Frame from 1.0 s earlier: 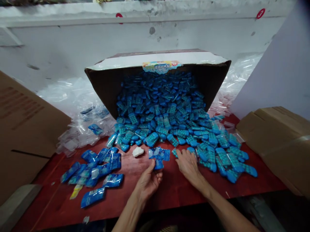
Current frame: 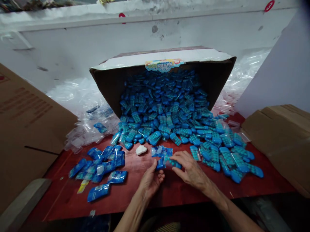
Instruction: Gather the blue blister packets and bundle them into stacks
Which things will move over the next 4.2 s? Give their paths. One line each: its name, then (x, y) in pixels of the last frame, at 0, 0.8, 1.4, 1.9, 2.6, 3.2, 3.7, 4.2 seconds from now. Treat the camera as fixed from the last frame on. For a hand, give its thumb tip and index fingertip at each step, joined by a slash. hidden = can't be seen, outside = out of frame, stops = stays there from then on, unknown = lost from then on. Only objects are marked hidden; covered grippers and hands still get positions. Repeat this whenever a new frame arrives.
blue blister packet: (173, 163) (170, 165) (168, 167) (165, 168) (167, 168) (166, 168) (167, 165) (132, 160)
blue printed plastic sleeve: (161, 164) (160, 165) (162, 166) (163, 166) (167, 168) (166, 168) (167, 165) (132, 160)
left hand: (157, 161)/(160, 166) (156, 159)/(160, 165) (157, 160)/(162, 164) (159, 160)/(162, 161) (163, 164)/(168, 161) (165, 167)/(170, 163) (166, 164)/(171, 162) (126, 164)/(137, 159)
right hand: (175, 167)/(169, 159) (176, 171)/(168, 165) (174, 173)/(167, 166) (168, 172)/(162, 165) (170, 178)/(165, 150) (172, 179)/(166, 154) (172, 168)/(166, 155) (166, 165)/(163, 156)

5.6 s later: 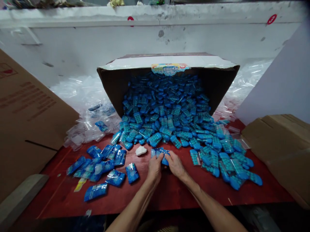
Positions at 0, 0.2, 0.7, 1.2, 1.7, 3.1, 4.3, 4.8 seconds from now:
blue blister packet: (175, 141) (175, 141) (174, 139) (175, 150) (172, 154) (169, 161) (168, 163) (167, 164)
right hand: (166, 154)/(166, 159) (167, 151)/(168, 158) (171, 145)/(171, 143) (173, 151)/(175, 142) (173, 155)/(175, 146) (169, 167)/(172, 157) (172, 165)/(171, 152) (171, 172)/(169, 152)

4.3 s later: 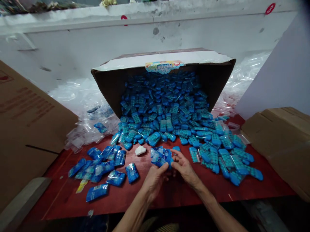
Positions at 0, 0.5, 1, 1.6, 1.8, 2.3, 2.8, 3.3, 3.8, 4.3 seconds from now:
blue blister packet: (166, 162) (165, 163) (164, 165) (165, 165) (157, 163) (120, 162) stops
blue printed plastic sleeve: (165, 162) (165, 163) (165, 165) (165, 165) (157, 163) hidden hidden hidden hidden hidden
left hand: (167, 161)/(171, 162) (166, 164)/(170, 162) (167, 168)/(171, 161) (169, 169)/(173, 161) (157, 163)/(163, 162) (151, 162)/(153, 161) (164, 158)/(164, 159) (137, 171)/(137, 165) (145, 156)/(142, 149) (163, 163)/(164, 163)
right hand: (171, 164)/(170, 151) (169, 170)/(167, 150) (169, 176)/(168, 147) (174, 174)/(169, 149) (172, 168)/(168, 152) (168, 154)/(166, 155) (167, 156)/(166, 158) (138, 156)/(138, 150) (158, 151)/(157, 152) (167, 151)/(167, 154)

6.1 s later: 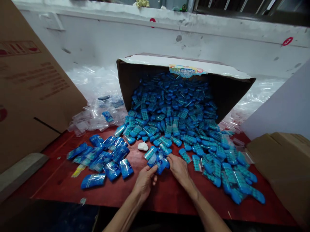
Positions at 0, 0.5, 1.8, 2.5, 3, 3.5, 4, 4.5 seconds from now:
blue blister packet: (185, 155) (185, 155) (182, 157) (177, 165) (166, 168) (169, 169) (168, 167) (125, 152)
blue printed plastic sleeve: (162, 164) (168, 165) (163, 162) (163, 165) (164, 167) (167, 169) (166, 167) hidden
left hand: (158, 165)/(157, 167) (167, 164)/(166, 165) (160, 161)/(161, 167) (159, 162)/(162, 162) (161, 162)/(164, 160) (164, 166)/(169, 160) (165, 166)/(170, 164) (111, 156)/(126, 150)
right hand: (169, 157)/(167, 159) (168, 161)/(167, 165) (186, 154)/(184, 147) (177, 170)/(181, 157) (170, 174)/(168, 161) (172, 180)/(171, 153) (171, 173)/(171, 158) (174, 158)/(171, 157)

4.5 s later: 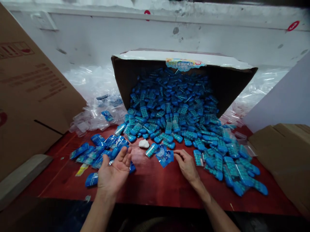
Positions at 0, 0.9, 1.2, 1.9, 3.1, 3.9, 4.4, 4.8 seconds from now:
blue blister packet: hidden (168, 144) (168, 144) (169, 144) (173, 164) stops
left hand: (111, 154)/(126, 148) (163, 159)/(164, 159) (164, 155)/(166, 157) (157, 157)/(158, 160) (156, 158)/(158, 162) (157, 158)/(159, 163) (157, 160)/(161, 160) (158, 159)/(161, 159)
right hand: (175, 154)/(171, 153) (166, 159)/(165, 161) (167, 155)/(167, 162) (169, 146)/(170, 142) (174, 168)/(173, 161) (176, 168)/(174, 160) (175, 173)/(173, 164) (178, 172)/(173, 163)

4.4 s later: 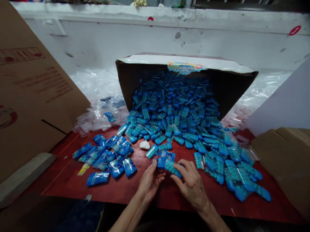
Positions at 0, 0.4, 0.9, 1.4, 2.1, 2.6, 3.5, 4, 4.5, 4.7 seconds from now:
blue blister packet: (173, 168) (175, 166) (176, 166) (175, 166) (178, 158) (181, 156) (182, 157) (181, 158) (183, 157) (187, 164)
blue printed plastic sleeve: (161, 163) (161, 162) (161, 162) (162, 163) (165, 155) (166, 155) stops
left hand: (158, 161)/(161, 162) (158, 160)/(162, 161) (158, 161)/(161, 160) (159, 161)/(162, 161) (161, 152)/(164, 153) (163, 151)/(166, 154) (164, 151)/(167, 153) (163, 153)/(166, 155) (161, 153)/(162, 156) (163, 153)/(162, 156)
right hand: (175, 175)/(173, 166) (178, 174)/(174, 165) (179, 173)/(174, 165) (180, 174)/(172, 167) (181, 164)/(177, 156) (183, 161)/(181, 154) (184, 163)/(180, 155) (183, 163)/(180, 156) (184, 162)/(183, 156) (181, 160)/(182, 150)

